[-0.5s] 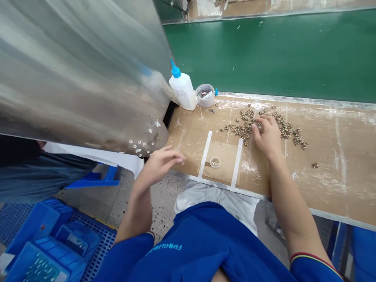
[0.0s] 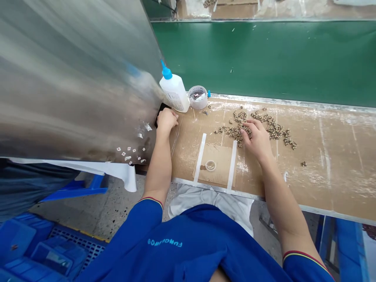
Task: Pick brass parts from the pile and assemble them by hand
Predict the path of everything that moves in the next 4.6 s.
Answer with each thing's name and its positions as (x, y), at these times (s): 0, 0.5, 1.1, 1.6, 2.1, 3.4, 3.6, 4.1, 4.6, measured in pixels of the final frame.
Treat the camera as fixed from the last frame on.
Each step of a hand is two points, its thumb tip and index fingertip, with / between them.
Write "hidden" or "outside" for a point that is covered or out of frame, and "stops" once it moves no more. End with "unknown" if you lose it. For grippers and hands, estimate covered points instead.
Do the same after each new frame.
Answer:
small blue-grey part: hidden hidden (218, 127) (218, 129) (219, 129) (221, 134) (224, 137) stops
thin wooden toothpick: hidden hidden hidden hidden (211, 160) (222, 147) (232, 134) (231, 135) (228, 135)
left hand: (176, 117)/(177, 119) (208, 123)/(210, 125) (218, 129)/(217, 129) (218, 128)/(214, 126) (220, 130)/(222, 128) (223, 139)/(221, 136) (226, 142)/(224, 139) stops
right hand: (241, 130)/(239, 125) (241, 128)/(238, 126) (233, 131)/(231, 131) (221, 151)/(219, 151) (209, 162)/(211, 164) (221, 144)/(221, 148) (237, 130)/(235, 132) (234, 131)/(233, 132) (231, 132)/(230, 134)

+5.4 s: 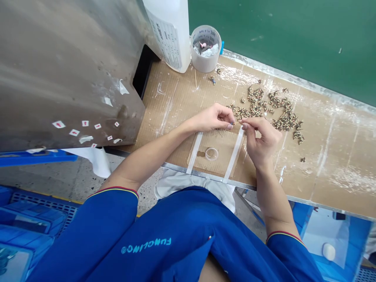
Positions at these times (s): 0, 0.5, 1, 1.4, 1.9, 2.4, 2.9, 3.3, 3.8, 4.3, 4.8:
small blue-grey part: (233, 123) (233, 125) (217, 90) (220, 96) (220, 97) (229, 114) (234, 119) (232, 120) stops
thin wooden toothpick: (240, 123) (247, 131) hidden hidden hidden hidden hidden hidden hidden hidden hidden
small brass part: hidden hidden hidden hidden (227, 127) (232, 127) (237, 119) (234, 121) stops
left hand: (232, 131)/(233, 127) (235, 132)/(233, 127) (220, 96)/(214, 93) (223, 101)/(218, 99) (227, 104)/(219, 101) (230, 120)/(228, 118) (233, 122)/(232, 124) (231, 122)/(228, 125) (228, 124)/(226, 127) (230, 122)/(228, 125) (228, 124)/(225, 129)
right hand: (244, 124)/(238, 125) (249, 130)/(245, 130) (216, 148)/(211, 143) (220, 121)/(215, 119) (229, 130)/(223, 123) (234, 126)/(231, 127) (235, 118)/(236, 119) (233, 121)/(235, 123) (229, 122)/(233, 126) (232, 119)/(235, 123) (229, 123)/(235, 127)

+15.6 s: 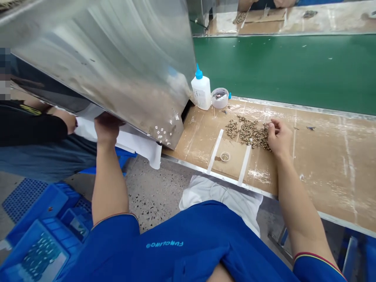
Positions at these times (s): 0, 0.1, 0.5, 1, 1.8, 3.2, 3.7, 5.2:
thin wooden toothpick: hidden hidden hidden hidden (225, 150) (237, 135) (236, 135) hidden
small blue-grey part: hidden hidden (180, 162) (239, 129) (229, 138) (232, 139) (231, 138) (228, 131)
right hand: (268, 122)/(268, 121) (268, 123)/(267, 122) (262, 121)/(259, 120) (228, 147)/(229, 148) (222, 149)/(223, 152) (239, 130)/(240, 134) (237, 132)/(237, 136) (238, 133)/(234, 134)

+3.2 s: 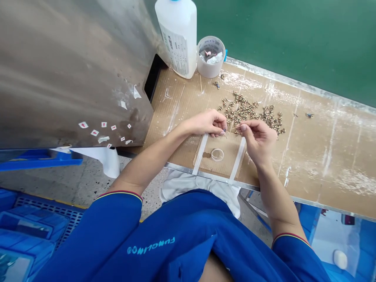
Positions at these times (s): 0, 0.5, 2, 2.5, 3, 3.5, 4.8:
small blue-grey part: (226, 131) (225, 130) (222, 121) (221, 121) (229, 122) (233, 120) (233, 123)
small brass part: hidden hidden hidden (224, 123) (236, 121) (239, 119) (236, 124)
left hand: (225, 137)/(223, 134) (224, 137)/(222, 134) (225, 127)/(219, 124) (229, 127)/(217, 122) (228, 124)/(227, 124) (232, 120)/(230, 124) (233, 122)/(229, 128)
right hand: (241, 124)/(239, 126) (236, 125)/(234, 128) (234, 123)/(228, 123) (227, 122)/(221, 124) (235, 120)/(234, 123) (242, 116)/(239, 118) (236, 123)/(235, 127)

